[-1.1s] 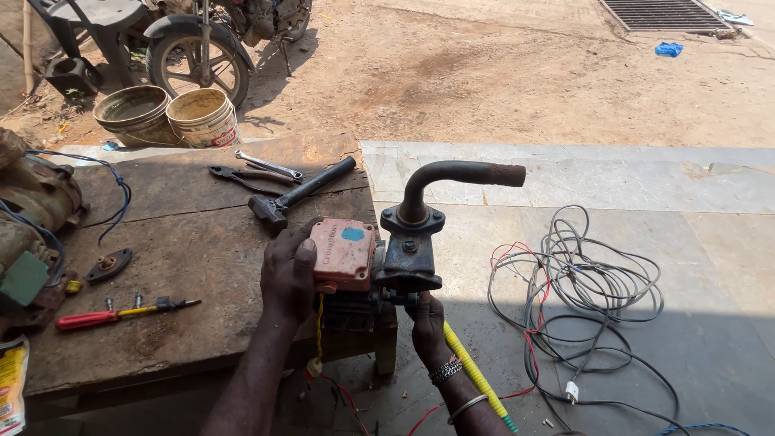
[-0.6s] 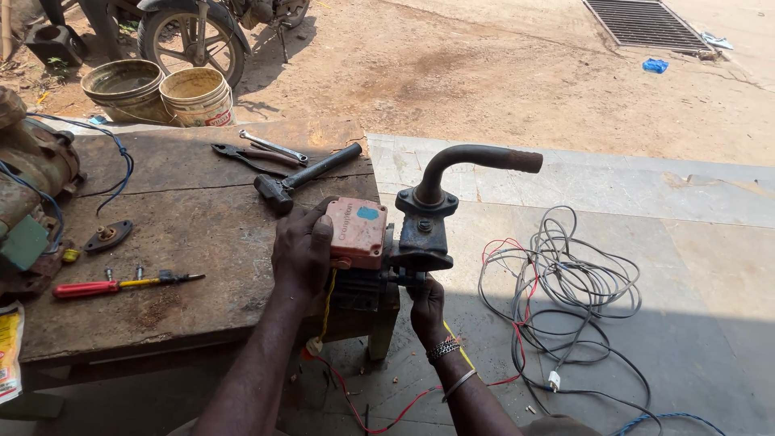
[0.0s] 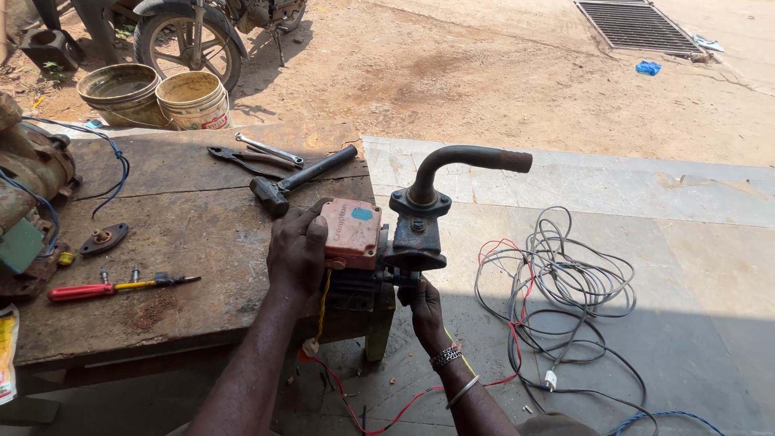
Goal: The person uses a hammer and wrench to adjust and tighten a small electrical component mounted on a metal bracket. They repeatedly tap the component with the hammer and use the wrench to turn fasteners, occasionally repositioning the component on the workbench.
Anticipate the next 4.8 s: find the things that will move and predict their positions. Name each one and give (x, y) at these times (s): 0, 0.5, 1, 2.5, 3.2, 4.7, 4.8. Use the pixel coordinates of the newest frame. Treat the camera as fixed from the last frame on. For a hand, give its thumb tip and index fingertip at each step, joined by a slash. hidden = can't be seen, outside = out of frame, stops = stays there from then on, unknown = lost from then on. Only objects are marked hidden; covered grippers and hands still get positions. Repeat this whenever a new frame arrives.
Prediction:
small open-ended steel wrench: hidden hidden hidden (437, 289) (440, 299) (438, 310) (434, 303)
left hand: (321, 217)/(323, 216) (321, 220)/(325, 215) (321, 222)/(326, 201) (343, 219)/(341, 202) (387, 209)/(389, 186) (395, 221)/(386, 214) (395, 222)/(385, 217)
right hand: (419, 272)/(396, 277) (418, 272)/(397, 282) (418, 274)/(404, 295) (439, 292)/(420, 297) (449, 286)/(424, 281) (446, 311)/(430, 315) (443, 304)/(428, 310)

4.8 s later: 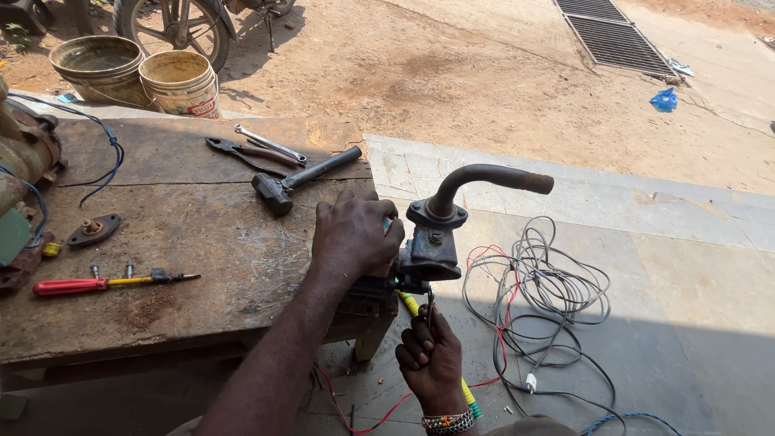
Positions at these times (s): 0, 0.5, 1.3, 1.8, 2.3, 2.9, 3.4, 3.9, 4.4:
small open-ended steel wrench: (430, 308) (428, 306) (441, 325) (443, 309) (436, 306) (429, 306) (439, 299) (433, 292) (444, 283)
left hand: (400, 227)/(388, 221) (401, 231)/(387, 218) (394, 224)/(368, 193) (383, 213)/(336, 170) (380, 214)/(337, 179) (381, 216)/(352, 203) (391, 217)/(375, 204) (401, 227)/(383, 210) (397, 223)/(370, 198)
right hand: (438, 308)/(424, 314) (436, 303)/(422, 305) (440, 329)/(423, 335) (449, 309)/(425, 312) (436, 316)/(436, 299) (421, 310)/(428, 303) (435, 289)/(448, 288) (449, 281)/(466, 265) (458, 254)/(458, 254)

